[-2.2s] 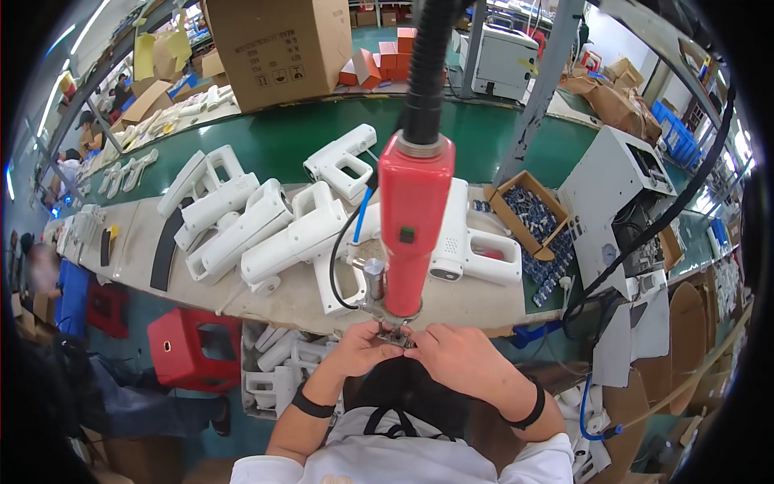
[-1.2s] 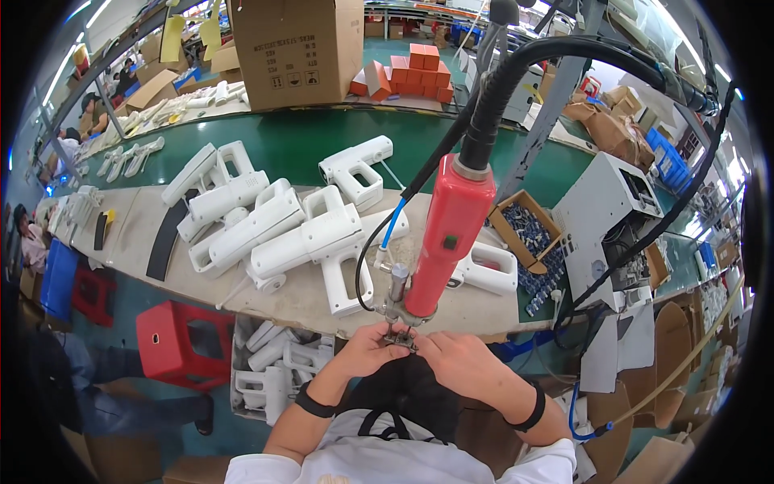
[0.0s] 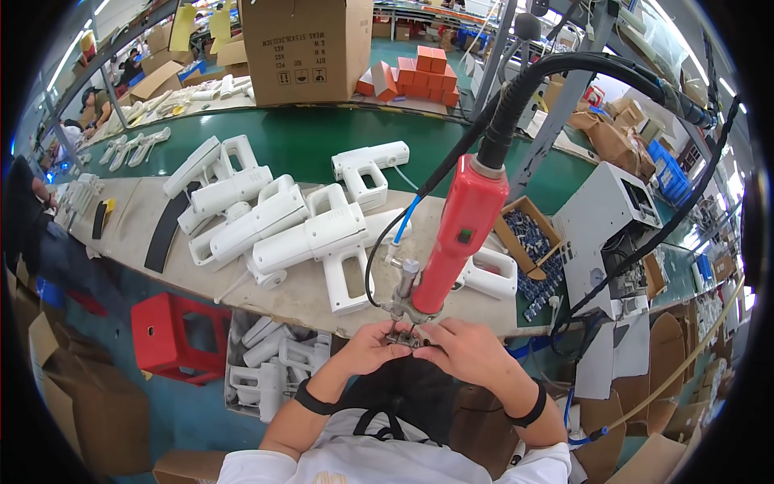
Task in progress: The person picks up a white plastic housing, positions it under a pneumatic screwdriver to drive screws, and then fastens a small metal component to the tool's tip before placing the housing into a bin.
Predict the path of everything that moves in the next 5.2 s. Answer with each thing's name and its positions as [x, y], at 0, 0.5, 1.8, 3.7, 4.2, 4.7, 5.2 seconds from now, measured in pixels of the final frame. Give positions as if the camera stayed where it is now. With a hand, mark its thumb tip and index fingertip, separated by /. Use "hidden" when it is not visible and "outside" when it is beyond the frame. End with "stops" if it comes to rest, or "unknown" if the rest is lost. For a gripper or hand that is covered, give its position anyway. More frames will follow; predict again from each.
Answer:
red pneumatic screwdriver: [462, 236] [455, 237] [445, 238] [303, 242] [379, 231] [440, 222] [481, 248]
clear plastic feed tube: hidden hidden hidden [527, 383] [506, 362] [513, 351] [527, 349]
left hand: [407, 348]/[415, 332] [407, 350]/[415, 332] [410, 350]/[417, 334] [403, 359]/[404, 336] [415, 356]/[415, 340] [414, 359]/[415, 344] [412, 369]/[413, 353]
right hand: [419, 354]/[434, 340] [420, 360]/[429, 323] [428, 358]/[439, 332] [461, 387]/[468, 383] [483, 393]/[480, 382] [481, 368]/[475, 354] [452, 368]/[459, 363]

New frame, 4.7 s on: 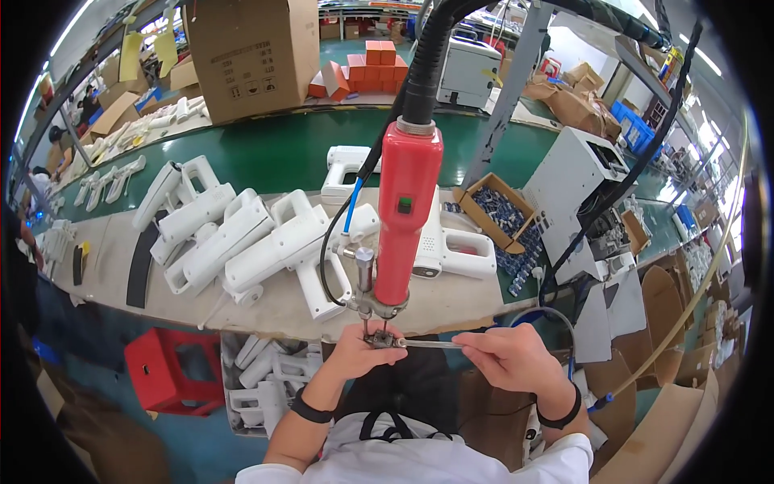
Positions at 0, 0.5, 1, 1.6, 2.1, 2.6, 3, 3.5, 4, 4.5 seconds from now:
red pneumatic screwdriver: [404, 212] [450, 231] [456, 253] [435, 212] [453, 213] [471, 225] [463, 236] [450, 224] [459, 213] [434, 219]
clear plastic feed tube: [502, 329] [515, 326] [508, 331] [540, 316] stops
left hand: [402, 353]/[400, 338] [403, 364]/[401, 347] [402, 367]/[401, 353] [420, 348]/[419, 328] [404, 345]/[400, 321] [411, 338]/[406, 323] [408, 330]/[402, 315] [405, 326]/[401, 316] [408, 321]/[404, 308] [405, 324]/[401, 309]
right hand: [470, 352]/[461, 338] [441, 357]/[447, 350] [431, 369]/[442, 364] [417, 317]/[452, 230] [421, 259]/[422, 197] [404, 233]/[423, 232] [405, 242]/[419, 240] [412, 227]/[416, 235] [418, 215]/[422, 219] [402, 218]/[410, 230]

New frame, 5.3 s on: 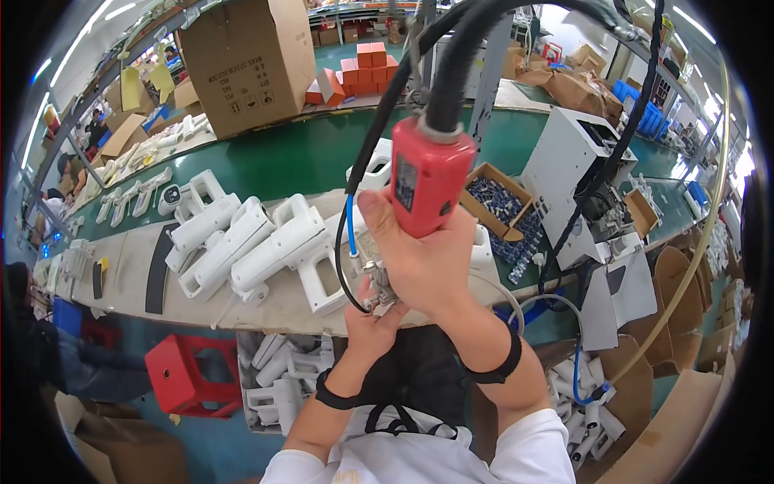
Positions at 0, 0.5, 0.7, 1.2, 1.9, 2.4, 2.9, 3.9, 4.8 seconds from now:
red pneumatic screwdriver: [423, 194] [451, 171] [449, 170] [448, 162] [444, 166] [445, 166] [434, 166] [539, 161] [510, 184]
left hand: [408, 303]/[393, 276] [398, 319]/[384, 283] [397, 321]/[381, 286] [397, 321]/[379, 292] [386, 300]/[393, 298] [389, 306]/[383, 307] [402, 302]/[399, 309] [382, 266]/[376, 268] [447, 304]/[441, 308]
right hand: [361, 200]/[376, 204] [388, 169]/[398, 186] [388, 167]/[397, 185] [393, 160]/[402, 179] [387, 167]/[399, 188] [387, 164]/[397, 183] [378, 168]/[393, 186] [482, 153]/[484, 162] [467, 156]/[478, 165]

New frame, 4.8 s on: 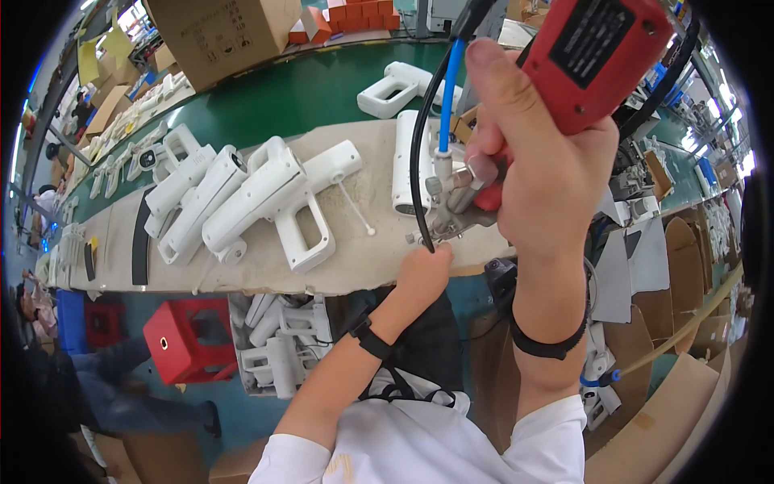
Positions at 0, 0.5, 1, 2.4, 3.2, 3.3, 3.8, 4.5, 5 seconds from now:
red pneumatic screwdriver: [568, 91] [527, 96] [484, 104] [355, 83] [355, 83] [355, 83] [355, 83] [451, 64] [594, 162]
white gun-shaped plastic housing: [403, 86] [403, 86] [403, 86] [403, 86] [403, 86] [403, 86] [403, 86] [403, 86] [439, 87]
left hand: [448, 258]/[441, 262] [387, 325]/[388, 325] [395, 334]/[395, 330] [389, 296]/[393, 299] [277, 327]/[295, 306] [267, 313]/[280, 296] [258, 294]/[263, 286] [313, 98]/[315, 96] [451, 115]/[449, 113]

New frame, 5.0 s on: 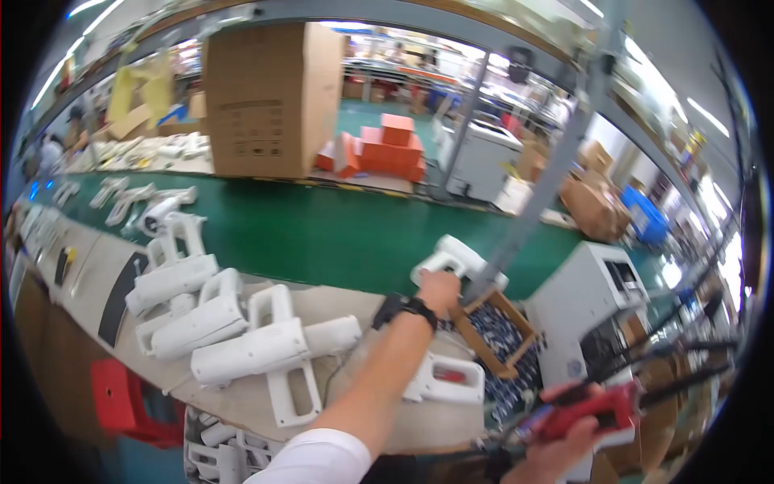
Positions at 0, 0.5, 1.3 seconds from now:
red pneumatic screwdriver: [589, 414] [588, 415] [554, 436]
white gun-shaped plastic housing: [460, 263] [467, 230] [111, 394]
left hand: [464, 295]/[462, 291] [466, 258]/[467, 250] [141, 468]/[109, 439]
right hand: [603, 422]/[605, 386] [596, 413]/[628, 374] [575, 409]/[561, 379]

